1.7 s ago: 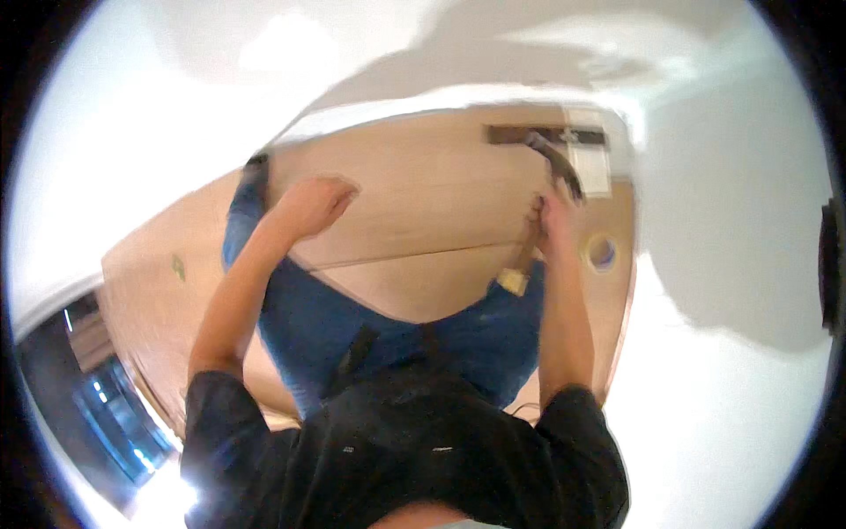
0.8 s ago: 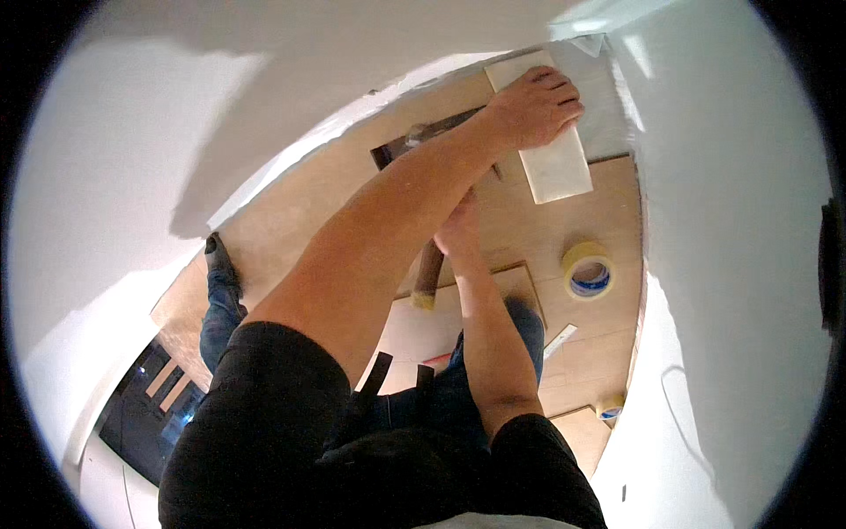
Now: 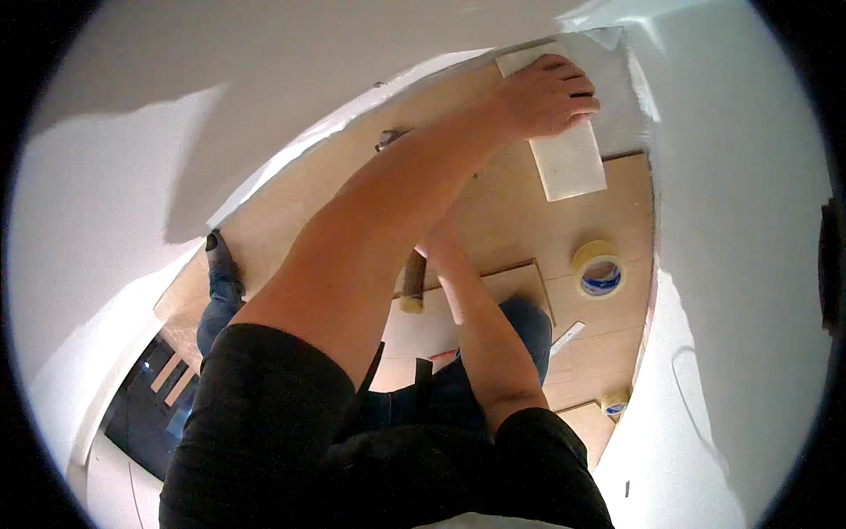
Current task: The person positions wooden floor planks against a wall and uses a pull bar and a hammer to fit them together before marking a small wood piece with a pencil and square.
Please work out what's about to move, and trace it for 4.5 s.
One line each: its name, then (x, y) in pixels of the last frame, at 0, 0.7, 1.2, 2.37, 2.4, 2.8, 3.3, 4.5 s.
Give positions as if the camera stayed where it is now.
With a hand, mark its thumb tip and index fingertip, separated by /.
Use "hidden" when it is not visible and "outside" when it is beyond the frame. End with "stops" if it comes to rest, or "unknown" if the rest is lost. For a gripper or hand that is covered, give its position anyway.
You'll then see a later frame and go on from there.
claw hammer with wooden handle: (420, 245) (423, 248) (421, 250) (436, 216) (437, 218) (417, 257) (430, 210) (448, 218)
black metal pull bar: hidden hidden hidden (475, 120) (474, 122) (488, 123) (503, 124) (507, 125)
right hand: (403, 184)/(417, 164) (402, 190)/(421, 170) (396, 197)/(410, 173) (400, 198)/(414, 169) (400, 201)/(415, 169) (382, 205)/(404, 172) (418, 169)/(431, 161) (446, 180)/(450, 185)

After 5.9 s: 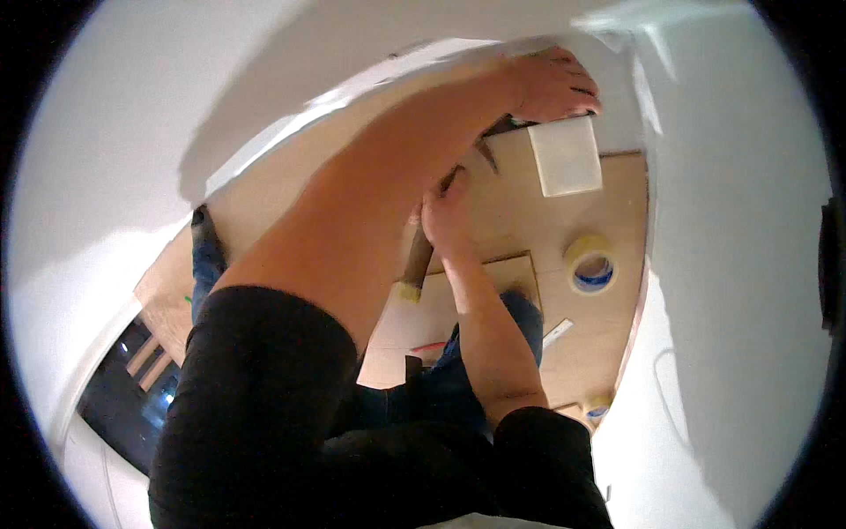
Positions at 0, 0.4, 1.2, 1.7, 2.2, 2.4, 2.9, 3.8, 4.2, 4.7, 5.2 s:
claw hammer with wooden handle: (435, 209) (469, 179) (450, 178) (419, 256) stops
black metal pull bar: (502, 126) (293, 275) stops
green utility knife: hidden (199, 299) (199, 299) (199, 299) (199, 299) (199, 299) (199, 299) (193, 258) stops
left hand: (581, 114)/(596, 110) (443, 153)/(469, 121) outside outside (231, 351)/(235, 348) (256, 336)/(260, 337) (270, 335)/(267, 336) (243, 318)/(240, 319) (238, 322)/(232, 323) stops
right hand: (426, 174)/(434, 172) (454, 143)/(462, 135) (443, 169)/(442, 132) (431, 312)/(441, 285) (323, 328)/(329, 306) (278, 322)/(278, 300) (210, 305)/(205, 288) (200, 254)/(195, 241) (194, 258)/(190, 246) stops

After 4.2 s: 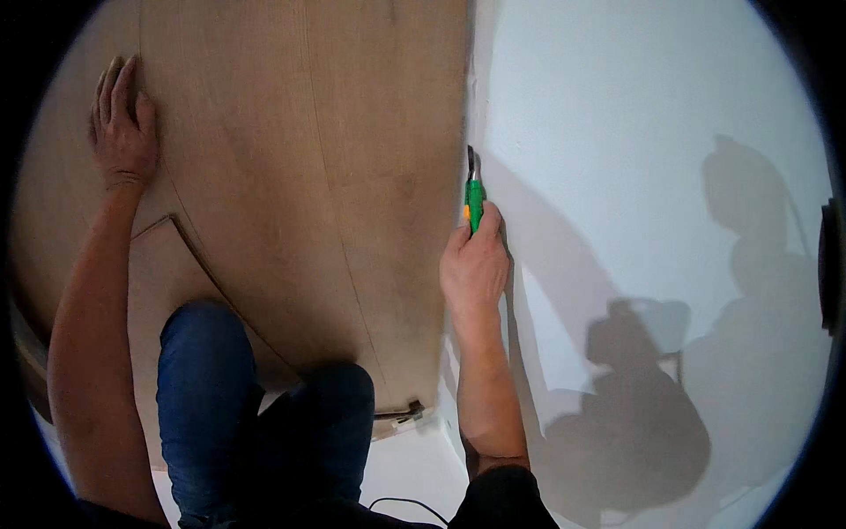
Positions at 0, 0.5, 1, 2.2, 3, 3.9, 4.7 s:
green utility knife: (475, 198) (472, 195) (472, 196) (473, 197) (476, 195) (475, 198) (473, 216)
right hand: (465, 218)/(488, 200) (468, 217)/(487, 183) (470, 218)/(487, 185) (471, 225)/(490, 190) (471, 227)/(492, 195) (471, 230)/(491, 191) (463, 248)/(487, 217)

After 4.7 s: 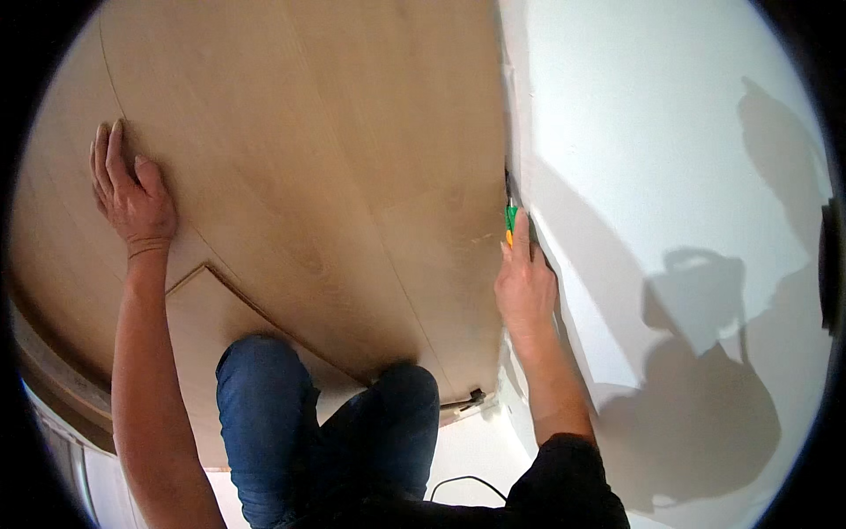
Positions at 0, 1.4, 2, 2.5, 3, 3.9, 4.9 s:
green utility knife: (510, 218) (511, 197) (513, 196) (510, 205) (513, 200) (520, 224) (481, 224)
left hand: (140, 154)/(118, 119) (148, 156)/(127, 121) (146, 149)/(127, 112) (147, 153)/(127, 117) (146, 152)/(127, 115) (146, 154)/(127, 115) (109, 135)/(89, 100)
right hand: (505, 249)/(526, 215) (507, 223)/(524, 185) (510, 230)/(530, 188) (507, 238)/(530, 198) (509, 232)/(529, 189) (513, 257)/(531, 214) (460, 244)/(500, 220)

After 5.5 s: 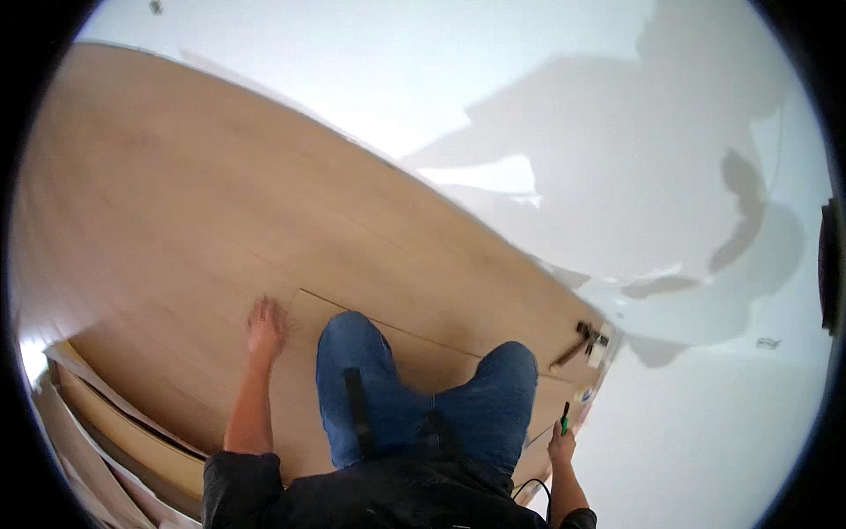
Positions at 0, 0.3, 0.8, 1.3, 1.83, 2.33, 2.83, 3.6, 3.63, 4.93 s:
black metal pull bar: (592, 335) (592, 335) (592, 335) (592, 335) (592, 335) (592, 335) (592, 335) (591, 343) (590, 343) (571, 327)
white tapping block: (599, 348) (599, 348) (599, 348) (599, 348) (599, 348) (599, 348) (599, 348) (599, 348) (599, 348) (570, 433)
green utility knife: (564, 422) (511, 493) (498, 504) (485, 514) (473, 523) (501, 503) (501, 503) hidden hidden hidden
small square wood piece: hidden hidden (514, 519) (514, 519) (514, 519) (514, 506) (533, 519) (619, 403) (615, 399) (605, 370)
long wooden floor plank: (416, 364) (416, 364) (416, 364) (416, 364) (415, 351) (394, 395) (559, 359) stops
left hand: (282, 322)/(271, 298) (322, 349)/(315, 322) (369, 363)/(380, 336) (429, 354)/(451, 338) (401, 362)/(422, 335) (436, 355)/(448, 329) (568, 364)/(573, 352) (589, 351)/(594, 339) (588, 353)/(594, 340) (583, 357)/(576, 354)
right hand: (555, 424)/(562, 430) (501, 496)/(507, 499) (477, 522)/(482, 525) outside (465, 528)/outside (470, 493)/(488, 489) (487, 518)/(488, 516) (584, 423)/(576, 427) (583, 418)/(575, 421) (554, 445)/(564, 448)

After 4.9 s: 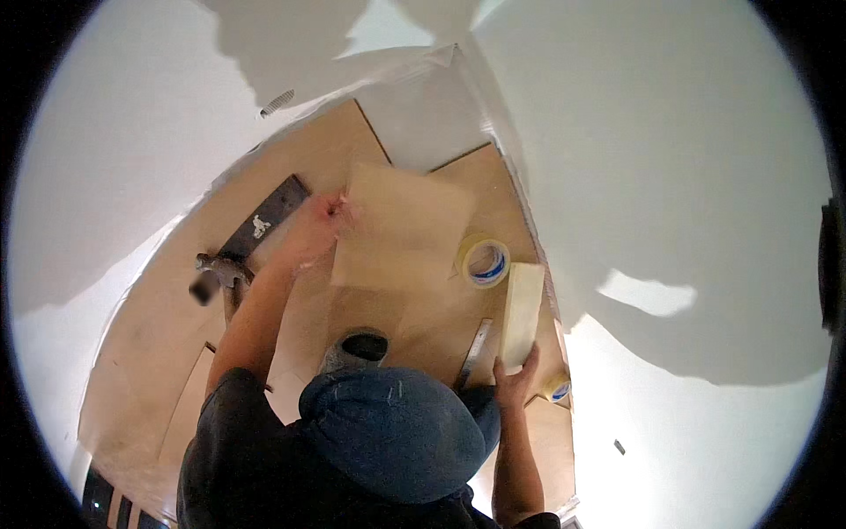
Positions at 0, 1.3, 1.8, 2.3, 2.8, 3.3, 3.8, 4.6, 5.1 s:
small square wood piece: (402, 230) (432, 132) (429, 129) (429, 127) (429, 124) (430, 124) (436, 152) (366, 251) (364, 243)
metal try square: (472, 357) (472, 357) (472, 357) (472, 357) (472, 357) (472, 357) (472, 357) (477, 343) (451, 310)
left hand: (364, 215)/(363, 208) (401, 181)/(379, 142) (398, 176)/(378, 135) (398, 172)/(380, 135) (394, 168)/(375, 131) (396, 168)/(377, 132) (358, 144)/(352, 125) (335, 278)/(336, 261) (365, 305)/(377, 305)
right hand: (497, 357)/(534, 341) (412, 213)/(457, 174) (410, 208)/(451, 169) (409, 207)/(453, 168) (404, 205)/(449, 167) (433, 177)/(454, 171) (455, 191)/(446, 183) (462, 367)/(478, 361) (444, 327)/(460, 306)

